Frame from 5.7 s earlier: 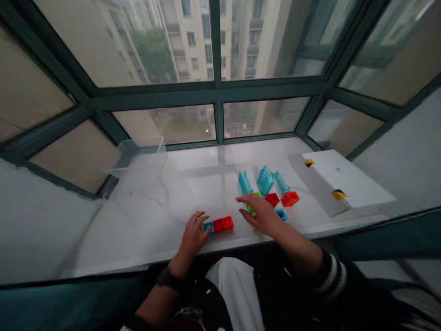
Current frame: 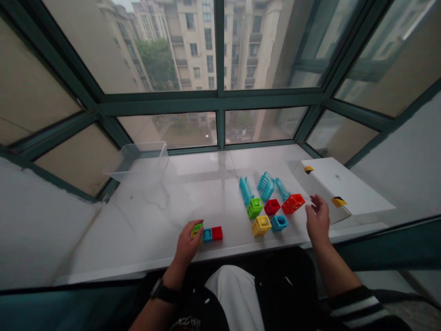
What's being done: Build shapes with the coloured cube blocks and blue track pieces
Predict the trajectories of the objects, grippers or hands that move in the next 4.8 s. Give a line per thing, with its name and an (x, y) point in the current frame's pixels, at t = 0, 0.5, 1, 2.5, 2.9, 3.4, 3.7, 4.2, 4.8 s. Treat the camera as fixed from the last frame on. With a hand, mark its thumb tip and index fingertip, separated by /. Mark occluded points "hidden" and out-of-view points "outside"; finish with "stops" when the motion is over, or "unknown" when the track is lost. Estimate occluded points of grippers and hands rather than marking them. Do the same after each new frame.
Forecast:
red cube block: (217, 234) (217, 234) (220, 235) (226, 220) (228, 220) (236, 217) (275, 196) (282, 200) (276, 201)
left hand: (202, 227)/(203, 221) (206, 236)/(210, 228) (210, 240)/(212, 230) (226, 230)/(221, 216) (228, 230)/(222, 216) (226, 231)/(224, 214) (213, 228)/(213, 219) (210, 231)/(212, 223) (209, 231)/(211, 225)
right hand: (306, 204)/(315, 194) (223, 237)/(216, 224) (224, 240)/(220, 233) (229, 226)/(228, 210) (227, 229)/(228, 208) (234, 228)/(234, 205) (269, 203)/(275, 186) (277, 204)/(282, 191) (272, 206)/(277, 194)

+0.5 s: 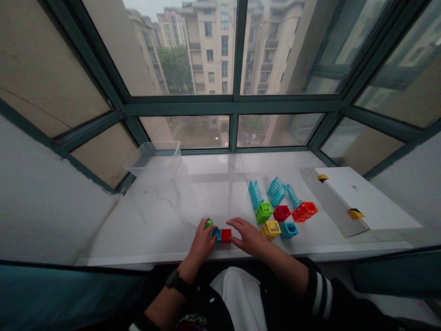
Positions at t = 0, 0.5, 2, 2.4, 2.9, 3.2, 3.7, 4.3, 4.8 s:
red cube block: (226, 235) (227, 236) (236, 222) (238, 221) (246, 219) (286, 202) (293, 207) (287, 208) (285, 208)
left hand: (213, 236)/(217, 228) (217, 240)/(220, 230) (235, 231)/(230, 216) (237, 231)/(232, 217) (235, 231)/(234, 215) (221, 228)/(221, 219) (218, 231)/(220, 224) stops
right hand: (231, 238)/(224, 224) (231, 241)/(227, 235) (238, 228)/(238, 211) (236, 230)/(238, 209) (244, 230)/(245, 207) (280, 209)/(287, 192) (288, 210)/(293, 198) (282, 212)/(288, 201) (281, 214)/(287, 201)

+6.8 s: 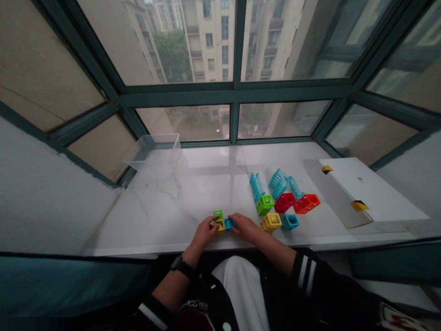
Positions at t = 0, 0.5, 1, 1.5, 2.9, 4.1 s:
blue cube block: (229, 223) (231, 214) (229, 213) (228, 217) (262, 206) (296, 217)
left hand: (218, 226)/(219, 217) (219, 225)/(220, 218) (220, 216)/(222, 210) (224, 219)/(225, 209) (228, 224)/(224, 211) (223, 223)/(224, 219)
right hand: (232, 230)/(226, 218) (234, 222)/(232, 212) (233, 220)/(235, 209) (235, 226)/(233, 209) (258, 215)/(261, 191) (288, 223)/(294, 211)

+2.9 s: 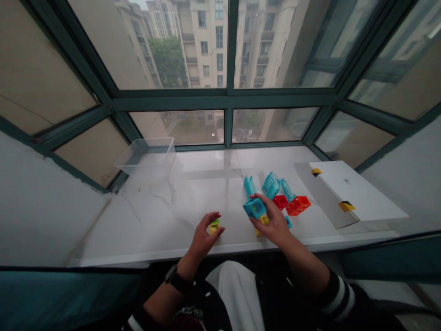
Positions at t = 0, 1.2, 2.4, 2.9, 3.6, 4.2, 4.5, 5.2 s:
blue cube block: (254, 208) (289, 218) stops
green cube block: (215, 222) (215, 222) (215, 222) (215, 222) (227, 215) (229, 214) (234, 212) (231, 217)
yellow cube block: (213, 230) (213, 230) (213, 230) (215, 230) (225, 231) (223, 228) (217, 224) (214, 224)
left hand: (223, 227)/(219, 214) (218, 227)/(219, 222) (216, 233)/(215, 217) (214, 238)/(216, 222) (223, 237)/(226, 223) (222, 228)/(218, 218) (215, 222)/(212, 220) (211, 231)/(211, 216)
right hand: (252, 217)/(255, 194) (281, 225)/(287, 213) (281, 232)/(285, 219) (299, 219)/(302, 208) (228, 220)/(230, 211) (229, 220)/(233, 211) (234, 217)/(236, 207) (231, 225)/(234, 207)

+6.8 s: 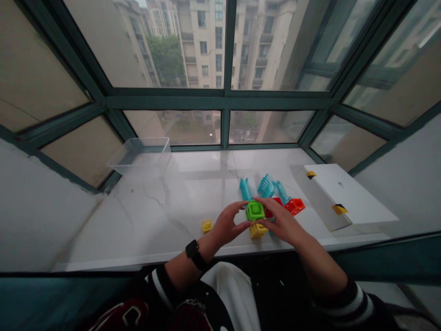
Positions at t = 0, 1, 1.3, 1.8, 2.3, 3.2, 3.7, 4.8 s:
green cube block: (255, 211) (258, 202) stops
yellow cube block: (207, 226) (207, 226) (207, 226) (207, 226) (207, 226) (206, 226) (213, 220) (222, 221)
left hand: (251, 222)/(247, 204) (250, 215)/(251, 204) (250, 216)/(251, 204) (251, 215)/(251, 204) (218, 214)/(218, 204) (206, 230)/(204, 221) (210, 228)/(208, 213) (221, 230)/(220, 215)
right hand: (258, 219)/(253, 199) (261, 209)/(258, 196) (261, 210)/(258, 197) (261, 209)/(258, 197) (261, 210)/(257, 197) (262, 208)/(259, 191) (229, 229)/(225, 209) (226, 230)/(225, 209)

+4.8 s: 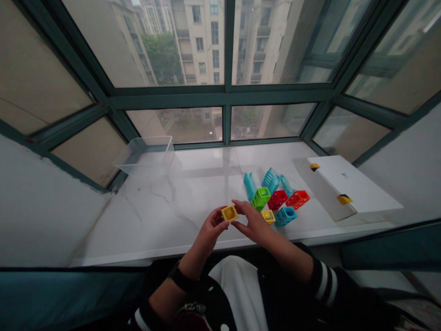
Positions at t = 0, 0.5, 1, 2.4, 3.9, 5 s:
yellow cube block: (229, 213) (244, 214) (277, 207) (268, 214) stops
left hand: (228, 222)/(227, 208) (243, 221)/(243, 206) (261, 231)/(257, 216) (261, 229)/(259, 219) (203, 226)/(205, 223) (202, 226)/(204, 223)
right hand: (234, 222)/(232, 202) (248, 222)/(243, 206) (280, 214)/(278, 200) (273, 221)/(268, 205) (278, 197)/(274, 192) (284, 211)/(282, 208)

